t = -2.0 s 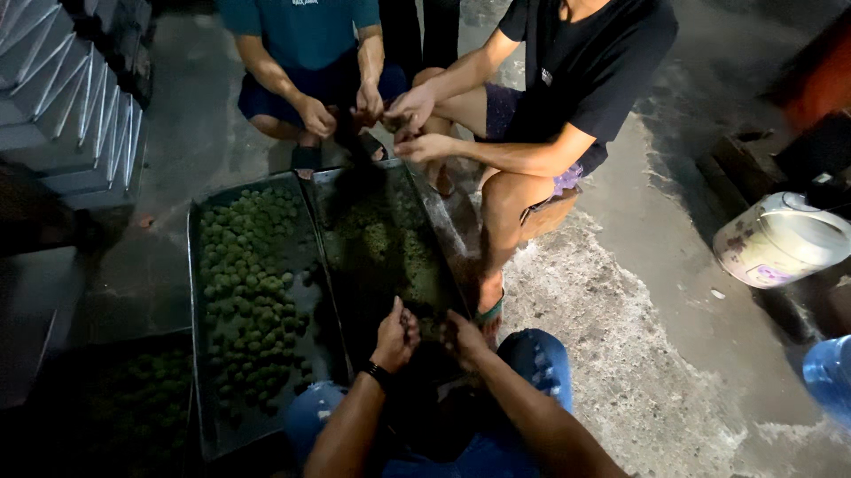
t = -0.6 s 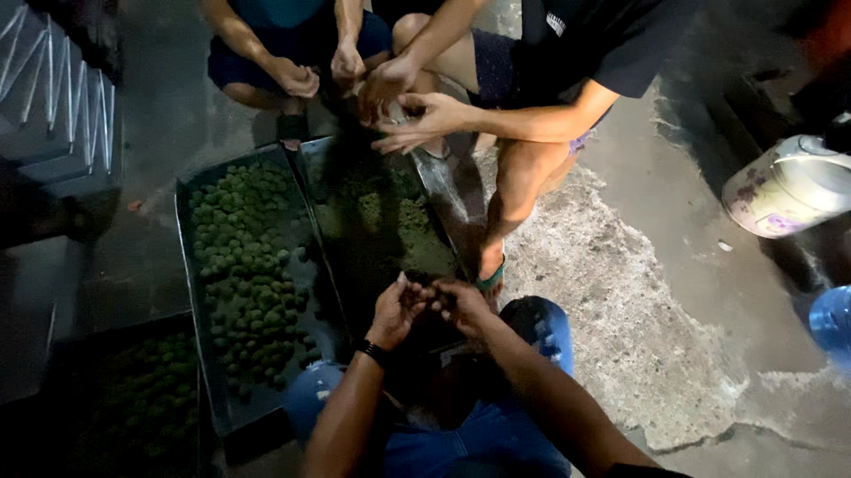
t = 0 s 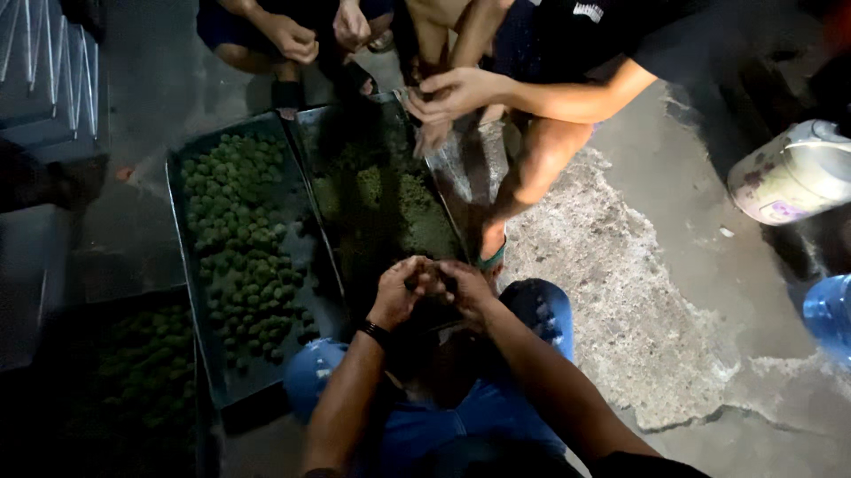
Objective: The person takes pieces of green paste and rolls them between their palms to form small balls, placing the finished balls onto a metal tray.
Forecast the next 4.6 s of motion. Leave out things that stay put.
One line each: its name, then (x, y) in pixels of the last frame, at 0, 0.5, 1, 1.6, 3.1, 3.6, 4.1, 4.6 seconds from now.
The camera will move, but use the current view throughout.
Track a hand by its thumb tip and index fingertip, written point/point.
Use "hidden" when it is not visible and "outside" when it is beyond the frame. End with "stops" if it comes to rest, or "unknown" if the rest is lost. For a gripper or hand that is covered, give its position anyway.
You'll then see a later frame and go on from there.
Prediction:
left hand: (406, 258)/(418, 265) (389, 255)/(406, 268) (395, 248)/(403, 275) (312, 273)/(340, 279) (302, 258)/(309, 244) (388, 250)/(387, 249) (415, 253)/(419, 254) (405, 249)/(410, 251)
right hand: (447, 266)/(438, 267) (445, 263)/(437, 268) (450, 249)/(442, 262) (413, 252)/(414, 273) (427, 262)/(429, 253) (428, 263)/(422, 246) (419, 259)/(418, 246) (439, 242)/(430, 241)

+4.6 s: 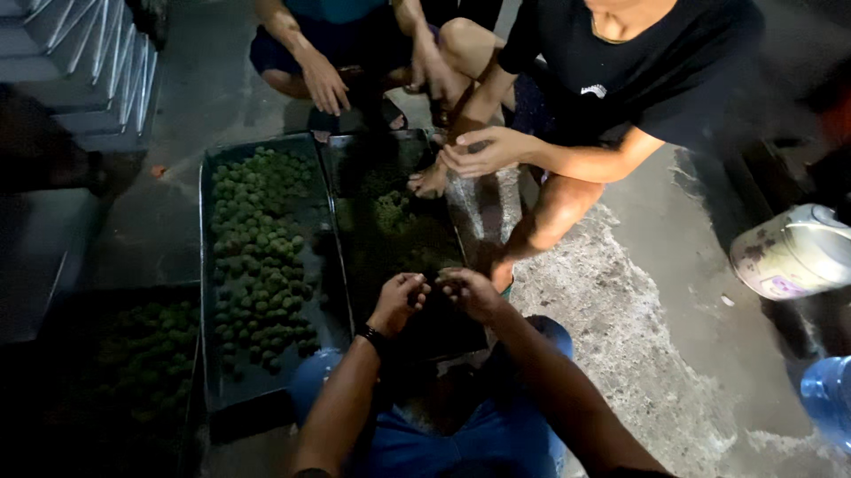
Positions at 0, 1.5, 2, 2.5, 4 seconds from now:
lump of green paste: (415, 293) (395, 275) (341, 254) (328, 258) (396, 296)
left hand: (419, 276)/(423, 279) (381, 253)/(395, 263) (313, 239)/(336, 254) (307, 248)/(325, 248) (385, 270)/(396, 287)
right hand: (453, 273)/(443, 272) (453, 301)/(447, 298) (431, 279)/(431, 279) (413, 265)/(417, 264) (435, 270)/(430, 274)

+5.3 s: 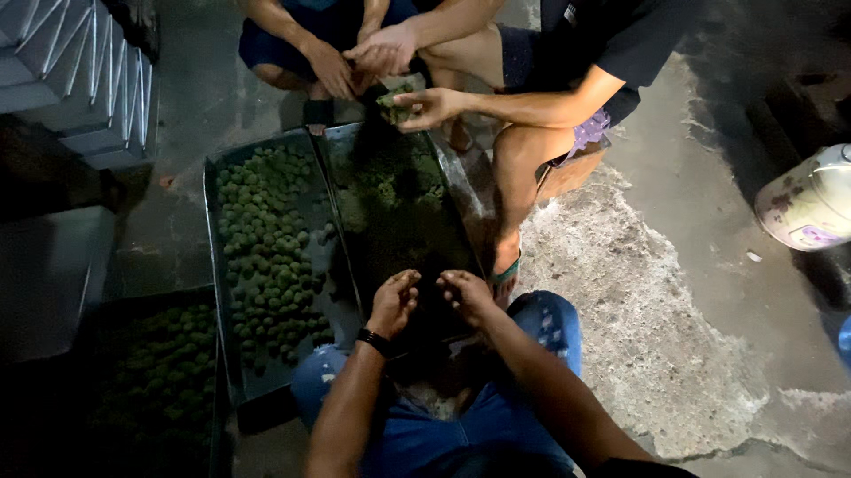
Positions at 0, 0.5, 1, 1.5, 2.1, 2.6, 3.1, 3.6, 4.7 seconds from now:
left hand: (399, 273)/(409, 272) (390, 265)/(408, 279) (394, 267)/(406, 287) (394, 263)/(403, 285) (406, 260)/(416, 272) (390, 264)/(409, 289) (273, 314)/(276, 305) (352, 266)/(354, 256) (407, 276)/(394, 268)
right hand: (449, 275)/(446, 278) (449, 267)/(443, 276) (452, 273)/(446, 280) (450, 272)/(446, 285) (455, 266)/(450, 281) (452, 272)/(457, 296) (372, 293)/(370, 296) (429, 281)/(430, 276) (427, 286)/(425, 283)

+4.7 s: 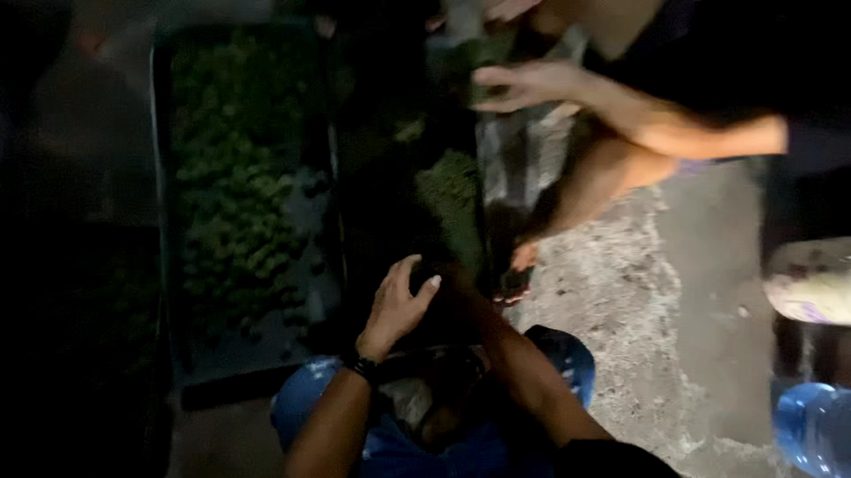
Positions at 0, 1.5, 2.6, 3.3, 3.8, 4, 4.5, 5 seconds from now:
left hand: (436, 277)/(416, 253) (427, 269)/(432, 284) (428, 271)/(434, 290) (427, 269)/(428, 293) (438, 277)/(440, 294) (426, 268)/(425, 297) (432, 270)/(435, 293) (438, 276)/(441, 294)
right hand: (430, 266)/(426, 258) (458, 277)/(451, 274) (469, 273)/(458, 294) (469, 275)/(459, 299) (473, 278)/(461, 288) (470, 277)/(460, 298) (472, 278)/(462, 303) (477, 283)/(462, 286)

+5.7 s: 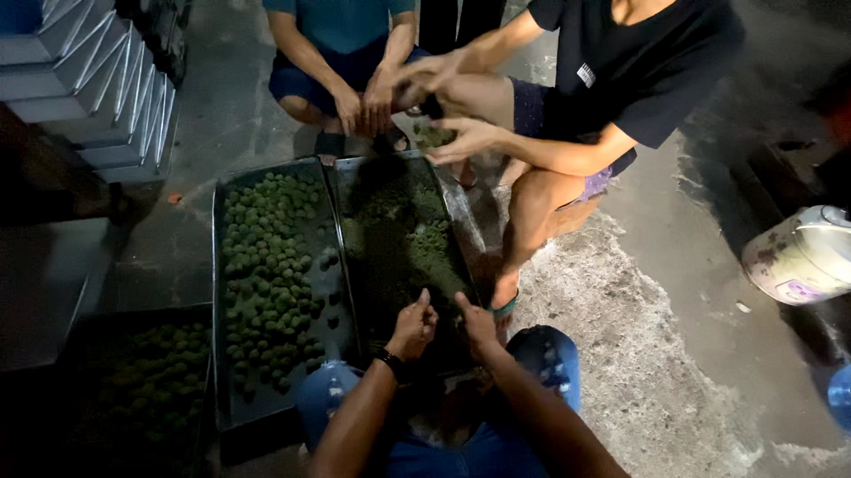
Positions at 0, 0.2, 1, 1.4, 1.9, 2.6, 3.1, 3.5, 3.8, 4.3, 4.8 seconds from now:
left hand: (425, 292)/(430, 312) (413, 290)/(420, 313) (324, 298)/(337, 305) (371, 283)/(369, 275) (443, 342)/(430, 322) (445, 356)/(434, 337) (443, 335)/(422, 325) (427, 325)/(439, 336) (426, 321)/(434, 328) (422, 314)/(426, 320) (422, 312)/(429, 322)
right hand: (458, 293)/(462, 319) (456, 304)/(451, 320) (420, 312)/(416, 319) (442, 336)/(443, 336) (450, 327)/(454, 322) (435, 309)/(436, 301) (450, 318)/(447, 314) (434, 333)/(433, 315) (435, 332)/(436, 317) (456, 310)/(448, 313) (467, 304)/(466, 320)

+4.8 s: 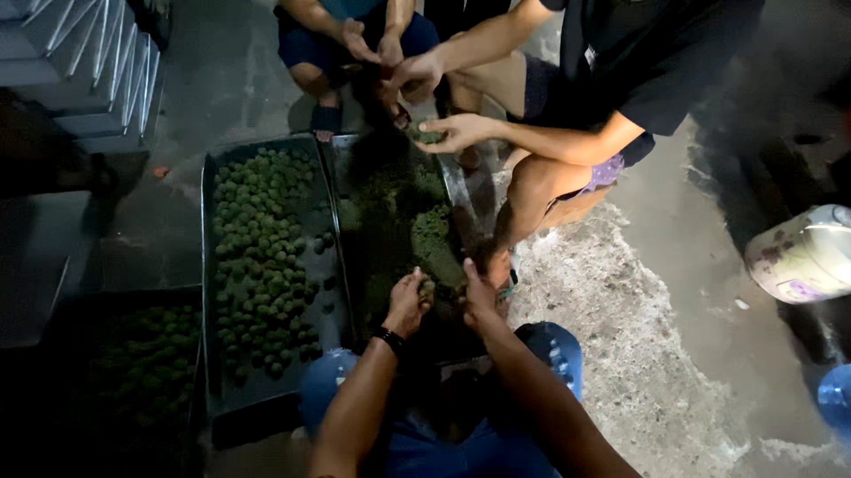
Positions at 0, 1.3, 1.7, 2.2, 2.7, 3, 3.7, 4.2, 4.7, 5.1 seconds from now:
lump of green paste: (424, 289) (426, 295) (421, 295) (422, 299) (423, 290) (422, 293) (408, 298) (403, 304) (420, 307) (423, 303)
left hand: (418, 268)/(425, 278) (426, 272)/(431, 286) (414, 269)/(424, 287) (423, 275)/(427, 283) (416, 269)/(427, 275) (410, 265)/(420, 287) (399, 275)/(412, 284) (387, 275)/(403, 290) (415, 288)/(423, 293) (407, 285)/(420, 285)
right hand: (463, 264)/(460, 280) (467, 269)/(471, 283) (463, 273)/(466, 285) (461, 280)/(456, 289) (473, 264)/(467, 273) (470, 271)/(465, 284) (453, 283)/(456, 278) (394, 216)/(397, 211) (415, 242)/(430, 255) (451, 299)/(448, 293)

